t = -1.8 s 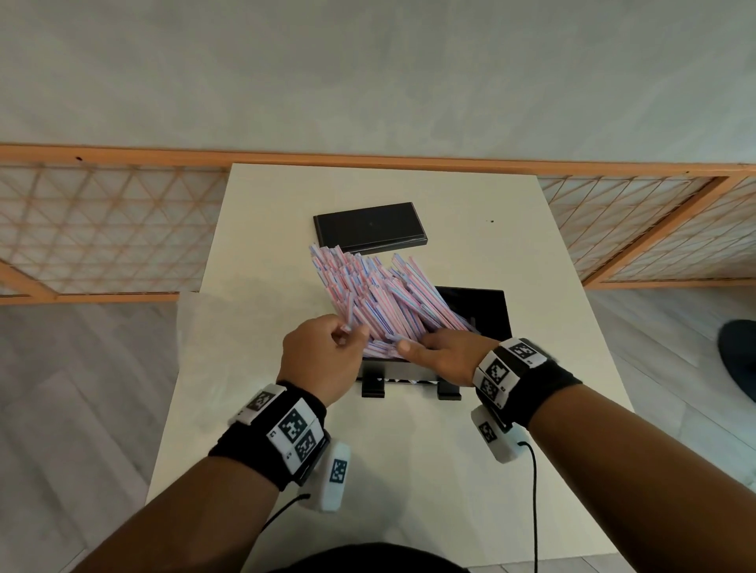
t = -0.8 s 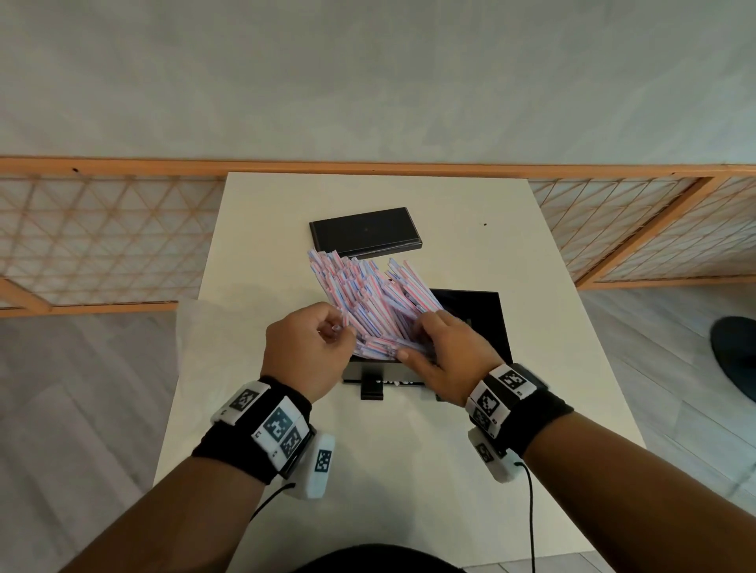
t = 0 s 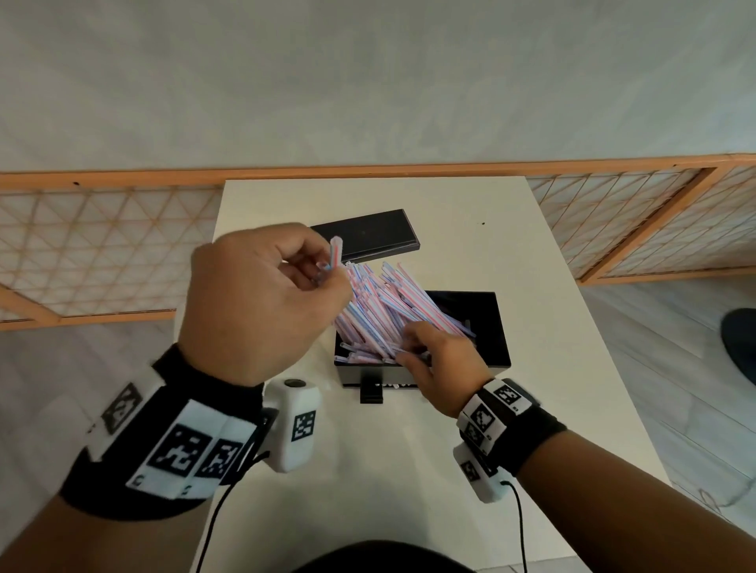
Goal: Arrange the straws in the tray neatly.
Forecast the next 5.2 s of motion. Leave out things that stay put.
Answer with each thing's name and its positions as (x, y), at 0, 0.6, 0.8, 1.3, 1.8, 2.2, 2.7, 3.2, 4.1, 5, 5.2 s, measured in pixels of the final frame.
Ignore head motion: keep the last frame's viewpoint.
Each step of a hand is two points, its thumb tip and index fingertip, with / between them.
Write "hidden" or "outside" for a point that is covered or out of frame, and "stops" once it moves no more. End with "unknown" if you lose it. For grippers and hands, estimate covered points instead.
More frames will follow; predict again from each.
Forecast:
bunch of pink and blue striped straws: (383, 310) (413, 314) (408, 317) (382, 305) (369, 309) (366, 308) (366, 310) (381, 301) (352, 290) (422, 323) (425, 323)
left hand: (338, 267)/(331, 271) (400, 254)/(396, 261) (400, 284)/(393, 277) (365, 289)/(331, 264) (393, 331)/(338, 298) (390, 334)/(337, 297) (365, 302)/(317, 290) (409, 308)/(379, 251) (410, 326)/(408, 319) (436, 266)/(435, 270) (426, 250)/(437, 259)
right hand: (399, 355)/(399, 335) (410, 316)/(427, 268) (422, 314)/(447, 326) (377, 357)/(413, 353) (426, 343)/(434, 326) (411, 327)/(423, 322) (422, 304)/(423, 293) (372, 348)/(375, 347) (381, 365)/(396, 313) (422, 349)/(428, 310) (438, 302)/(453, 280)

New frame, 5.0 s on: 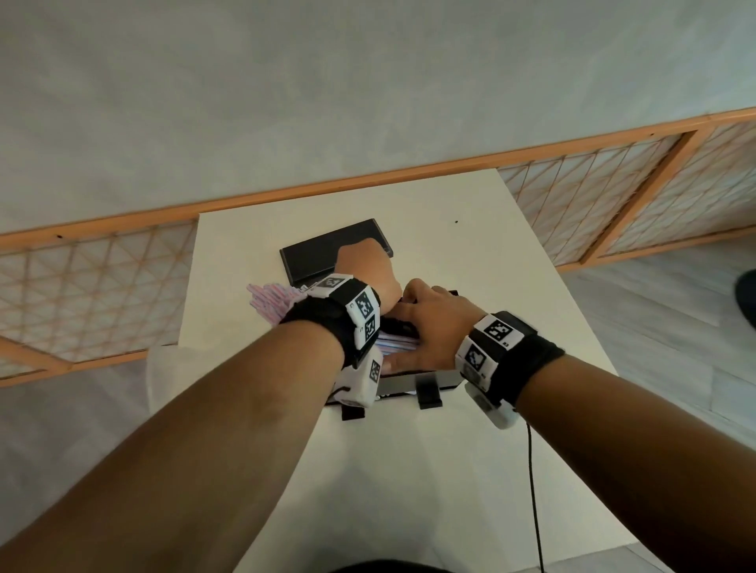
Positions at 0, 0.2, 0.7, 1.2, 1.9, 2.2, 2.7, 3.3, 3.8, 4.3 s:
bunch of pink and blue striped straws: (380, 336) (377, 336) (327, 331) (328, 322) (325, 325) (320, 321) (325, 318) stops
left hand: (388, 277)/(390, 280) (364, 264)/(376, 272) (237, 288)/(209, 290) (343, 318)/(333, 297) (292, 298)/(297, 302) (345, 317)/(317, 312) (355, 330)/(319, 325) (349, 346)/(314, 333) (352, 349)/(320, 334) (317, 312)/(308, 308)
right hand: (378, 362)/(389, 321) (392, 313)/(405, 288) (360, 367)/(383, 321) (329, 385)/(348, 319) (361, 363)/(389, 343) (356, 360)/(380, 347) (343, 375)/(371, 348) (366, 349)/(394, 339) (380, 320)/(392, 315) (354, 366)/(382, 370)

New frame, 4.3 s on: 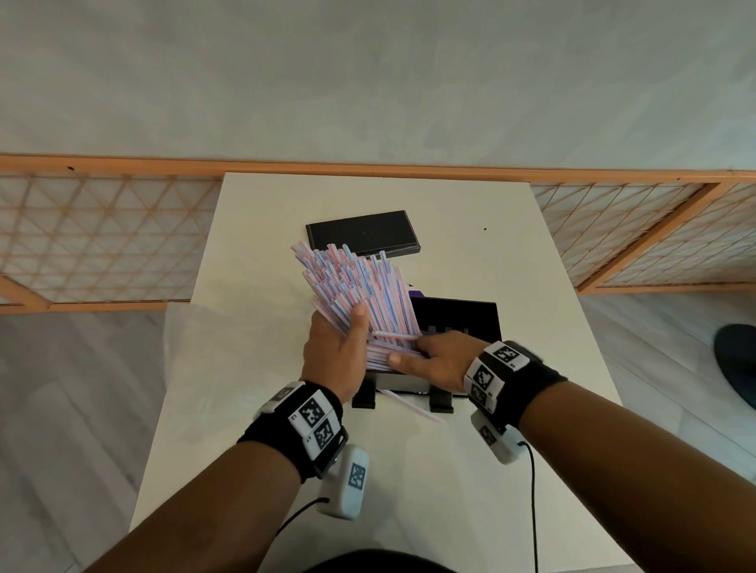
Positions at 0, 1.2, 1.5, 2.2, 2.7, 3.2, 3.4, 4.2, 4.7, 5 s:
left hand: (365, 297)/(346, 290) (382, 331)/(347, 325) (397, 336)/(352, 319) (394, 355)/(358, 325) (304, 271)/(285, 249) (388, 278)/(376, 256) (329, 268)/(298, 257) (379, 300)/(342, 289) (390, 310)/(340, 291) (387, 314)/(337, 299)
right hand: (389, 357)/(409, 364) (383, 354)/(404, 356) (386, 338)/(385, 326) (413, 341)/(418, 343) (410, 328)/(425, 349) (375, 357)/(391, 362) (370, 381)/(403, 357) (418, 335)/(431, 338) (421, 340)/(422, 343) (425, 332)/(424, 336)

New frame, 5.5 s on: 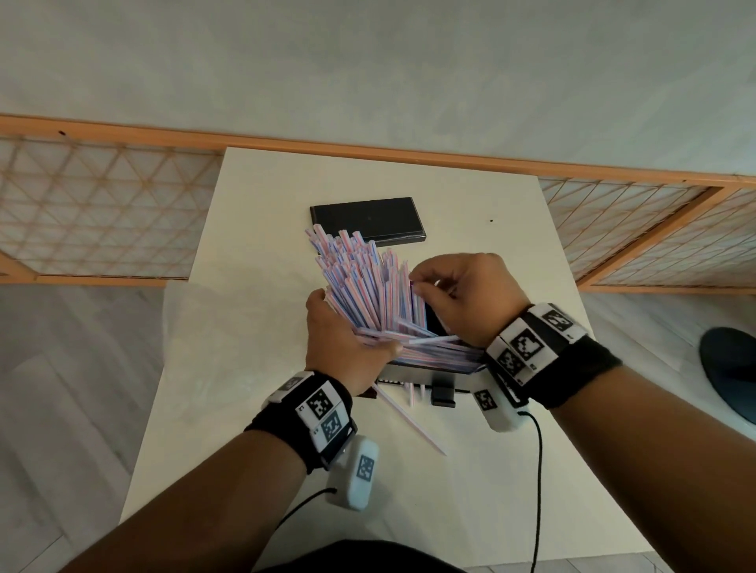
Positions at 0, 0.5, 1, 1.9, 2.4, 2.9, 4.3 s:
left hand: (403, 347)/(338, 292) (394, 323)/(348, 295) (405, 361)/(355, 298) (400, 360)/(357, 319) (398, 362)/(361, 315) (399, 362)/(360, 316) (400, 331)/(354, 319)
right hand: (418, 282)/(409, 282) (436, 257)/(421, 251) (446, 321)/(433, 313) (453, 269)/(443, 256) (425, 346)/(414, 343) (432, 316)/(442, 326) (399, 339)/(422, 361)

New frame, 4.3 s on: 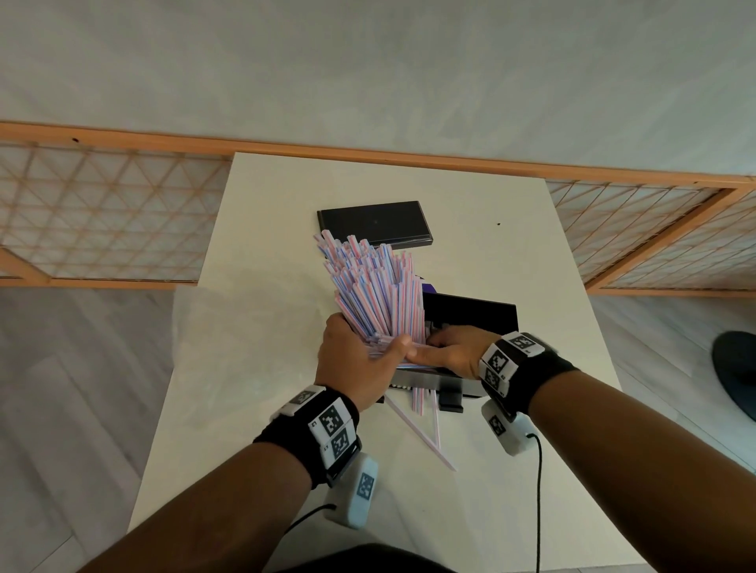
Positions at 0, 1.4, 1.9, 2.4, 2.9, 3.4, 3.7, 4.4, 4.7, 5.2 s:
bunch of pink and blue striped straws: (380, 300) (382, 303) (381, 299) (382, 299) (387, 295) (401, 295) (402, 298) (389, 310) (364, 275) (366, 273)
left hand: (408, 337)/(362, 324) (404, 364)/(384, 327) (402, 365)/(385, 327) (418, 360)/(388, 314) (417, 342)/(370, 313) (408, 344)/(373, 315) (428, 346)/(365, 300) (354, 221)/(364, 200) (437, 294)/(435, 311) (436, 300)/(424, 310)
right hand: (407, 345)/(430, 366) (420, 323)/(443, 335) (391, 335)/(413, 321) (408, 314)/(411, 298) (405, 295)/(411, 270) (422, 281)/(415, 271) (440, 256)/(436, 250) (403, 334)/(429, 336) (395, 339)/(391, 338) (404, 332)/(411, 332)

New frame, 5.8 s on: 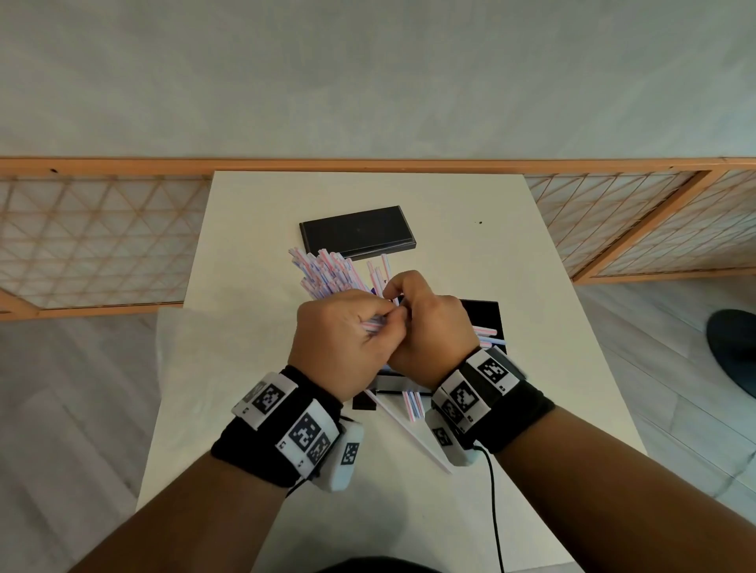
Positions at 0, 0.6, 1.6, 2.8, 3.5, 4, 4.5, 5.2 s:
bunch of pink and blue striped straws: (346, 284) (337, 280) (365, 318) (368, 316) (395, 301) (375, 291) (373, 290) (379, 295)
left hand: (397, 306)/(397, 320) (423, 297)/(415, 305) (334, 273)/(339, 295) (346, 274)/(343, 299) (432, 307)/(414, 288) (415, 274)/(420, 279) (423, 288)/(419, 293) (415, 297)/(431, 303)
right hand: (380, 330)/(387, 300) (391, 340)/(395, 339) (379, 327)/(410, 338) (390, 323)/(391, 321) (401, 269)/(398, 260) (407, 314)/(402, 280) (398, 308)/(416, 312) (393, 296)/(382, 265)

